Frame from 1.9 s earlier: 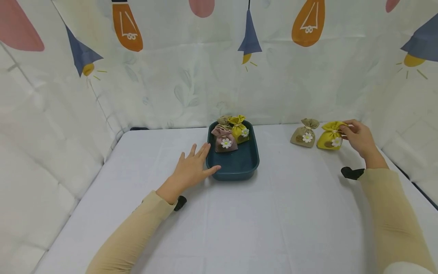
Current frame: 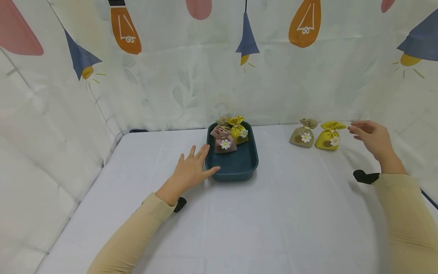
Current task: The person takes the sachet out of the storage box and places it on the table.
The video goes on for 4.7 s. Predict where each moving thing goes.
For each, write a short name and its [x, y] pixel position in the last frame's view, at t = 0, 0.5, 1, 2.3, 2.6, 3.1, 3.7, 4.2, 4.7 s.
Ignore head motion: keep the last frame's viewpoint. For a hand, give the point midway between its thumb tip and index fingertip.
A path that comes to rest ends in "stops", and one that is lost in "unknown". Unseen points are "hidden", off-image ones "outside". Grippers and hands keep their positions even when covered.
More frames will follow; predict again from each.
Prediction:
right hand: [345, 126] [341, 123] [328, 119] [272, 133] [260, 138] [238, 145] [227, 143] [224, 141] [224, 140]

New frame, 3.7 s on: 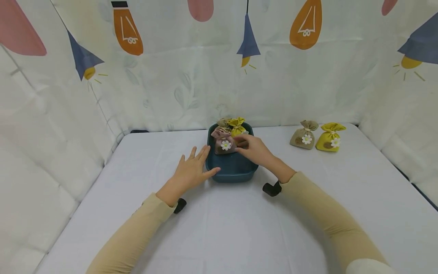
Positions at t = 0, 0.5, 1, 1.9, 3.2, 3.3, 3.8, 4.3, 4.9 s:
right hand: [228, 144] [225, 142] [225, 141] [222, 144] [221, 141] [220, 141] [220, 141] [221, 141] [225, 143]

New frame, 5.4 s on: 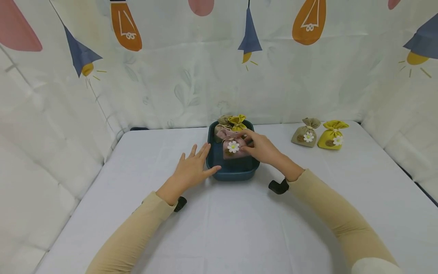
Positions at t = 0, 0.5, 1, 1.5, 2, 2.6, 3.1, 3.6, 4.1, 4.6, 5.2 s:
pink cloth sachet with flower: [233, 145] [241, 142] [247, 139] [254, 136] [262, 135] [269, 135] [273, 138] [280, 139] [293, 139] [302, 136] [315, 135]
right hand: [232, 143] [242, 141] [248, 136] [255, 134] [264, 133] [272, 133] [277, 136] [285, 138] [298, 137] [308, 134] [319, 132]

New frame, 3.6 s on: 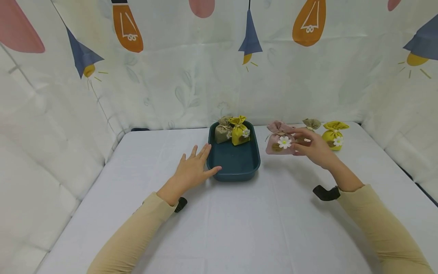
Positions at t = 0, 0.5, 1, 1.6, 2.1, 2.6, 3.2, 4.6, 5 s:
pink cloth sachet with flower: [281, 140] [293, 140] [303, 136] [315, 136] [328, 135] [342, 135] [355, 137] [366, 142] [363, 144]
right hand: [286, 139] [298, 138] [308, 135] [320, 133] [334, 133] [348, 133] [360, 135] [373, 144] [371, 145]

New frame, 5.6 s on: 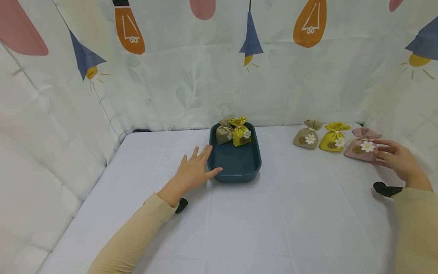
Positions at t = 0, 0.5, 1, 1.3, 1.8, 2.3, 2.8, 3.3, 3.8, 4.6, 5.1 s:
right hand: [371, 148] [369, 148] [375, 147] [380, 146] [387, 138] [374, 131] [352, 129] [324, 129] [302, 128] [270, 126] [255, 124]

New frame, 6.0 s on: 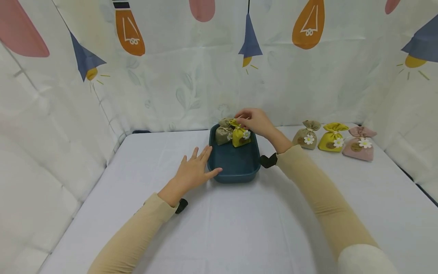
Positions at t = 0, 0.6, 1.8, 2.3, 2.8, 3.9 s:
right hand: [229, 119] [218, 124] [226, 122] [224, 124] [222, 126] [215, 128]

